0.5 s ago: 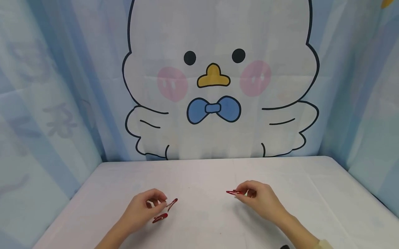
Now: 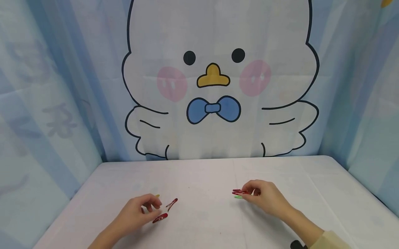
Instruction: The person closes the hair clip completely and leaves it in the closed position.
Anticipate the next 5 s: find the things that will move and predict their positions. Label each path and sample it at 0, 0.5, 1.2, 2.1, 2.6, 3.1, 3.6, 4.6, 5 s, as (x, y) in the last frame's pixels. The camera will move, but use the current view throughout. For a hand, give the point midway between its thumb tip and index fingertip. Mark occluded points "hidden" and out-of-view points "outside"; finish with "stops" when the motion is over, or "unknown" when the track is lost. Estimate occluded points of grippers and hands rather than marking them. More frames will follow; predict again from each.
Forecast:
red snap hair clip: (241, 194) (242, 199) (243, 204) (243, 203) (243, 203) (243, 203) hidden hidden hidden
red snap hair clip: (160, 218) (160, 218) (160, 217) (160, 218) (161, 219) (165, 217) (176, 214) (203, 202) (207, 200)
left hand: (164, 208) (161, 215) (160, 218) (160, 219) (159, 219) (164, 219) (174, 216) (199, 203) (203, 199)
right hand: (242, 194) (244, 199) (246, 203) (246, 202) (245, 193) (240, 192) (231, 194) (218, 196) (216, 196)

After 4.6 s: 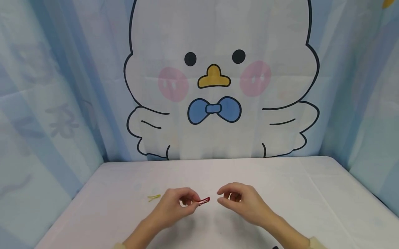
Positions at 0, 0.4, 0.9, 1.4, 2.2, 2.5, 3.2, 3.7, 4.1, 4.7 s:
red snap hair clip: (203, 201) (207, 199) (209, 190) (215, 183) (215, 181) (215, 183) stops
left hand: (200, 203) (203, 199) (205, 189) (210, 183) stops
right hand: (219, 196) (217, 195) (215, 189) (216, 185) stops

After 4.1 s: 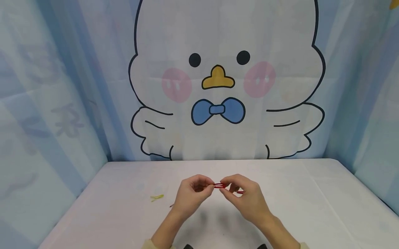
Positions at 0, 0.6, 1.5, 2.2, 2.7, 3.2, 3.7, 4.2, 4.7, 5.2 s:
red snap hair clip: (219, 185) (219, 186) (221, 182) (229, 183) (241, 185) (249, 185) (258, 186) (260, 188) (260, 185) (258, 192)
yellow snap hair clip: (157, 197) (157, 197) (157, 197) (157, 197) (157, 197) (157, 197) (157, 197) (156, 196) (156, 197) (162, 190)
left hand: (214, 185) (215, 184) (199, 178) (171, 182) (160, 189) (158, 193) (157, 198) (155, 198) (154, 198) (160, 190)
right hand: (222, 186) (222, 186) (227, 184) (234, 185) (246, 186) (253, 185) (261, 186) (263, 188) (263, 186) (262, 192)

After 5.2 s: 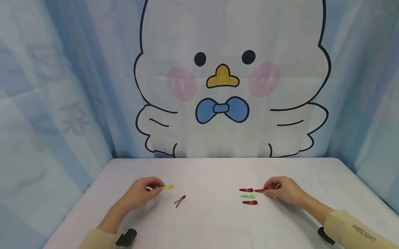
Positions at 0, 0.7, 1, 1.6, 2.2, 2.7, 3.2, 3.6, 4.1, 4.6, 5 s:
yellow snap hair clip: (167, 187) (184, 178) (187, 179) (191, 176) (200, 175) (208, 173) (215, 172) stops
left hand: (165, 187) (182, 178) (183, 177) (187, 176) (196, 174) (204, 172) (209, 173) (212, 174) stops
right hand: (264, 190) (265, 192) (265, 188) (255, 171) (238, 168) (226, 169) (222, 172) stops

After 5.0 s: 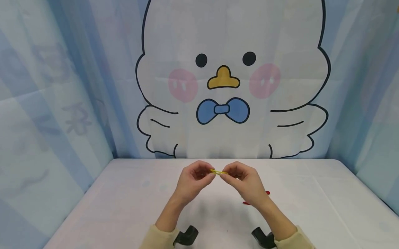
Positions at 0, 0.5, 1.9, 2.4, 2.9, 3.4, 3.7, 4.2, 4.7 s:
yellow snap hair clip: (219, 172) (220, 172) (220, 172) (220, 172) (220, 174) (219, 174) (223, 174) (233, 177) (243, 180)
left hand: (215, 172) (216, 173) (214, 173) (215, 173) (214, 174) (212, 176) (204, 178) (194, 185) (183, 186)
right hand: (223, 175) (224, 173) (222, 173) (222, 174) (222, 174) (223, 174) (226, 175) (237, 178) (247, 181)

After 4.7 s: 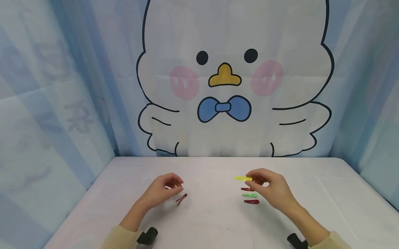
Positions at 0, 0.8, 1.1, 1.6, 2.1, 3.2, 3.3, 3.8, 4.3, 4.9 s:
yellow snap hair clip: (244, 178) (262, 184) (267, 189) (269, 194) (270, 196) (268, 198) (268, 198) (267, 198) (267, 198) hidden
red snap hair clip: (182, 199) (182, 199) (182, 199) (182, 199) (182, 199) (186, 193) (188, 193) (194, 195) (201, 188) (208, 182)
left hand: (184, 184) (179, 196) (179, 201) (180, 202) (180, 202) (184, 194) (185, 194) (190, 194) (198, 188) (205, 180)
right hand: (248, 180) (265, 184) (269, 189) (271, 193) (273, 195) (269, 196) (269, 196) (270, 189) (260, 182) (241, 181)

